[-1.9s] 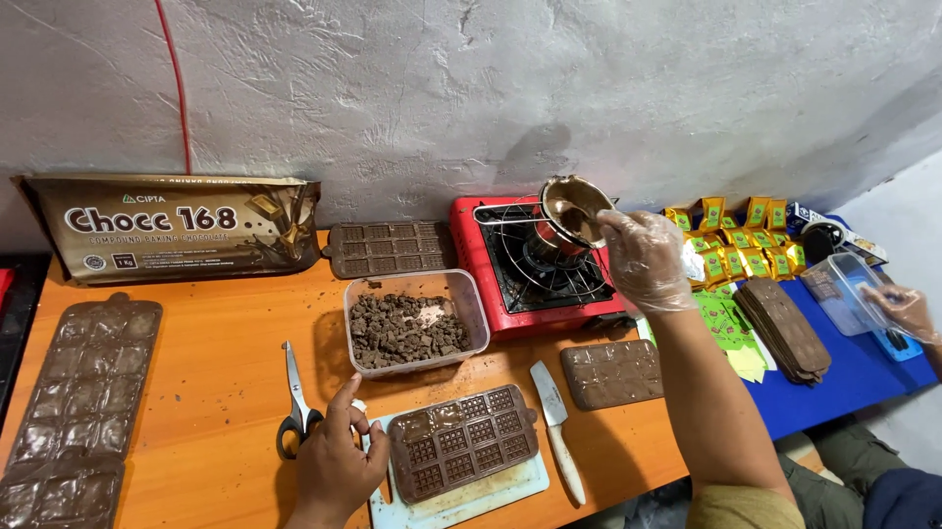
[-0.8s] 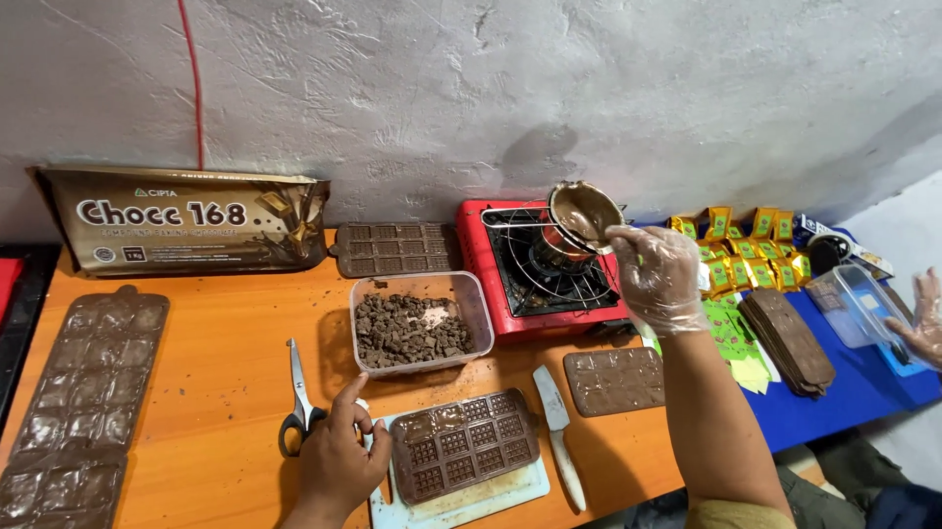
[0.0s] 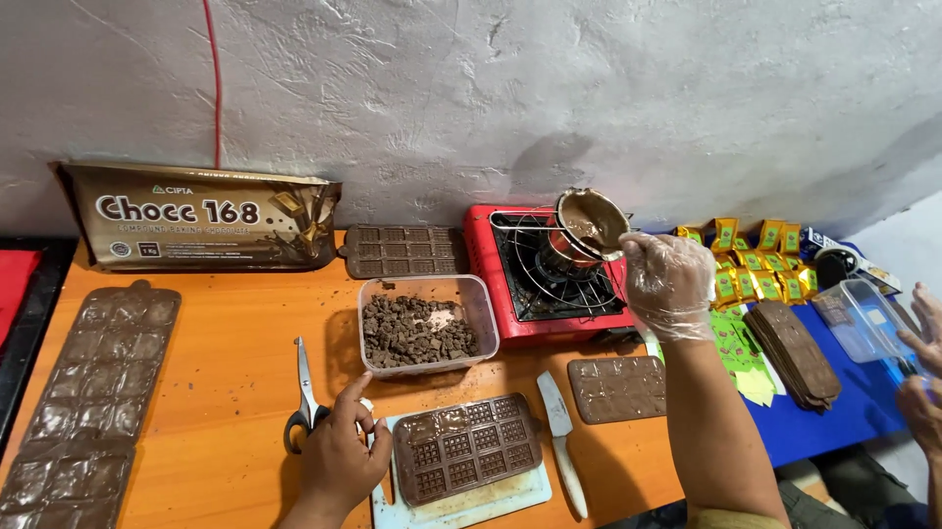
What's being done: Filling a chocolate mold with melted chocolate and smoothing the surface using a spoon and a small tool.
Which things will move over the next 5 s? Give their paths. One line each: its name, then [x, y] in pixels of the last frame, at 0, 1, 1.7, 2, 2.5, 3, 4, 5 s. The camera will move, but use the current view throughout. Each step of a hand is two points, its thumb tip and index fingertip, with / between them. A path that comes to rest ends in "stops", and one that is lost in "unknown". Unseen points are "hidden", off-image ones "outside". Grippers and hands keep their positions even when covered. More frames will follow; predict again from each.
right hand: [631, 238]/[621, 243] [617, 241]/[608, 242] [622, 242]/[615, 245] [620, 238]/[615, 242] [630, 241]/[623, 243] [621, 248]/[616, 246] [628, 248]/[622, 240] [611, 244]/[600, 240]

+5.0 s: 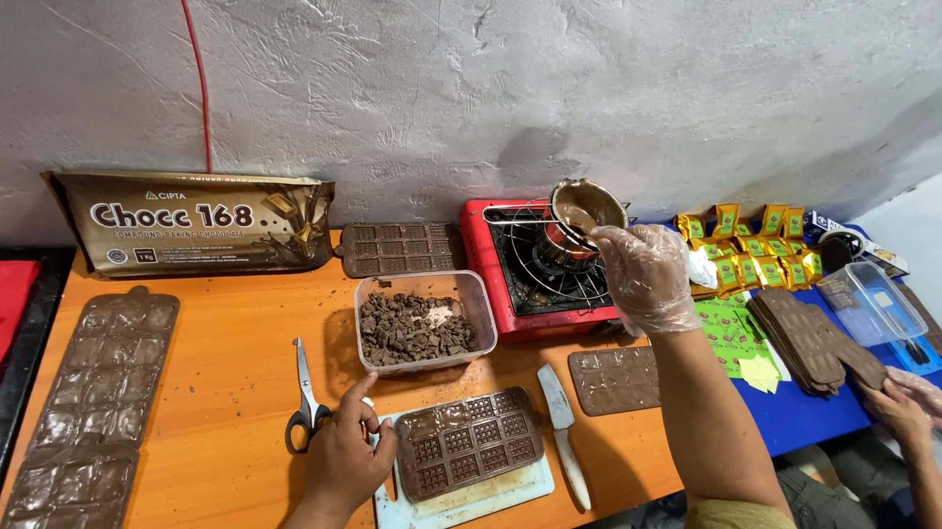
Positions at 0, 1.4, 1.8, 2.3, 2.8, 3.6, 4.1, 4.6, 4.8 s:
right hand: [604, 237]/[593, 233] [613, 238]/[606, 236] [618, 235]/[609, 238] [618, 235]/[609, 235] [618, 237]/[609, 236] [621, 235]/[612, 236] [622, 233]/[611, 233] [619, 228]/[611, 230] [635, 231]/[624, 229]

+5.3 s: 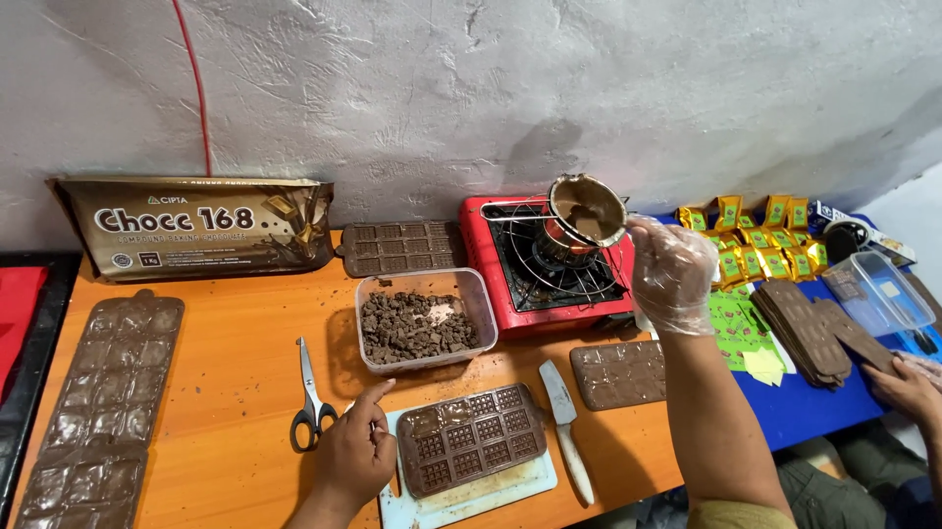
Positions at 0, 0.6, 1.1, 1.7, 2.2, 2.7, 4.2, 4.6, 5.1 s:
metal spoon: [609, 220] [599, 218] [611, 211] [612, 229] [638, 237] [649, 224] [510, 422] stops
left hand: [379, 433]/[389, 386] [377, 431]/[387, 385] [378, 430]/[388, 384] [377, 428]/[387, 382] [377, 424]/[386, 383] [370, 437]/[382, 388] [371, 435]/[382, 404] stops
right hand: [640, 223]/[625, 220] [621, 220]/[612, 219] [638, 215]/[628, 213] [647, 217]/[633, 216] [689, 247]/[686, 248] [685, 237]/[687, 246] [561, 443]/[557, 440] [565, 444]/[560, 441] [570, 452]/[563, 444]

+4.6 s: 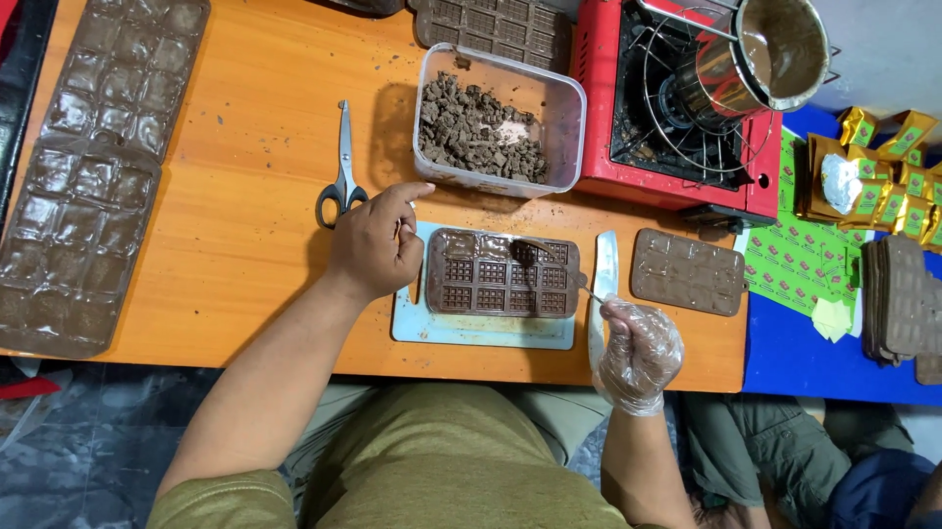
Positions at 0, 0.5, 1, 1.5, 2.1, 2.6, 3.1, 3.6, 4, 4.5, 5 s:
metal spoon: [564, 272] [571, 273] [569, 276] [559, 276] [557, 264] [568, 263] [573, 271] [579, 272] [575, 272] [571, 274] [639, 263]
right hand: [616, 313]/[609, 308] [623, 322]/[614, 312] [616, 325]/[610, 312] [586, 308]/[585, 299] [588, 302]/[577, 289] [600, 301]/[587, 287] [616, 313]/[597, 284] [615, 317]/[599, 294] [615, 317]/[603, 289] [618, 318]/[603, 295] [723, 291]/[701, 266]

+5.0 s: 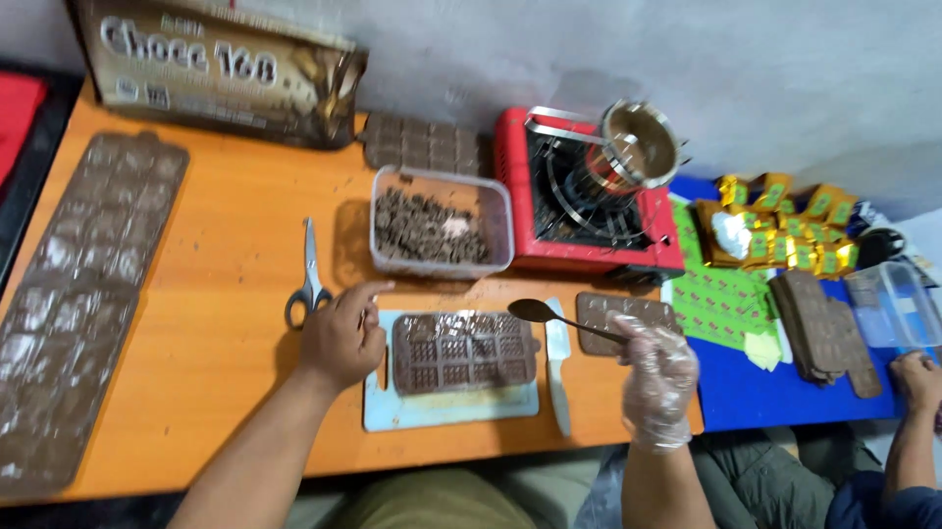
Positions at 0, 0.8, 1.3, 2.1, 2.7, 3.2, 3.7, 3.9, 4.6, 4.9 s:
metal spoon: [571, 323] [662, 152] [670, 169] [667, 185] [679, 177] [608, 294] [534, 352] [524, 348] [530, 357] [530, 355]
right hand: [639, 336]/[619, 318] [692, 149]/[681, 141] [712, 168]/[691, 158] [706, 208]/[698, 199] [715, 207]/[709, 196] [678, 315]/[665, 308] [585, 381]/[577, 356] [567, 377]/[559, 358] [577, 394]/[568, 376] [572, 392]/[562, 377]

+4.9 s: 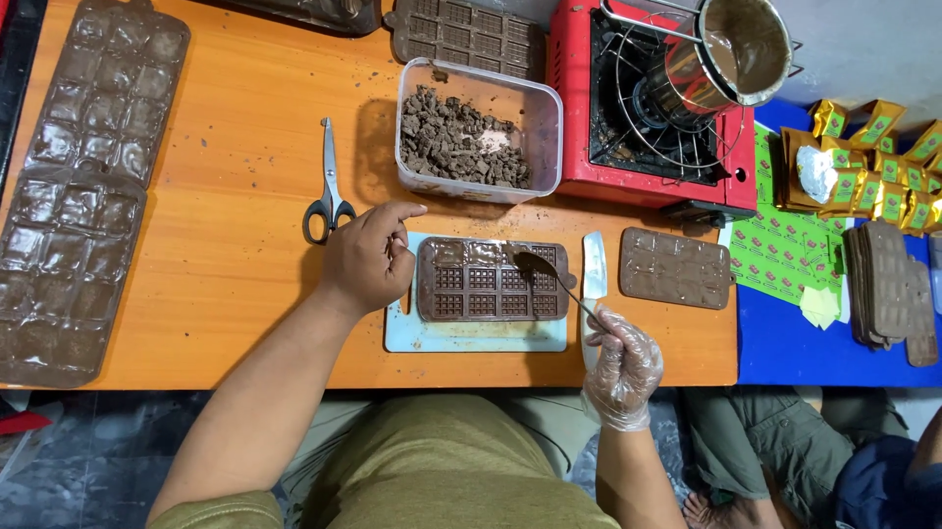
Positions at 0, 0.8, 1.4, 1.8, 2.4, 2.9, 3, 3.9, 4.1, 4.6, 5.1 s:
metal spoon: [567, 291] [559, 279] [554, 278] [555, 283] [547, 279] [552, 293] [549, 293] [578, 290] [563, 301] [557, 299] [502, 303]
right hand: [610, 336]/[600, 318] [606, 325]/[595, 305] [599, 320]/[588, 301] [595, 323]/[586, 304] [589, 322]/[582, 301] [594, 338]/[586, 318] [592, 341]/[585, 322] [624, 346]/[615, 325] [608, 349]/[599, 330] [608, 354]/[600, 339] [535, 335]/[536, 335]

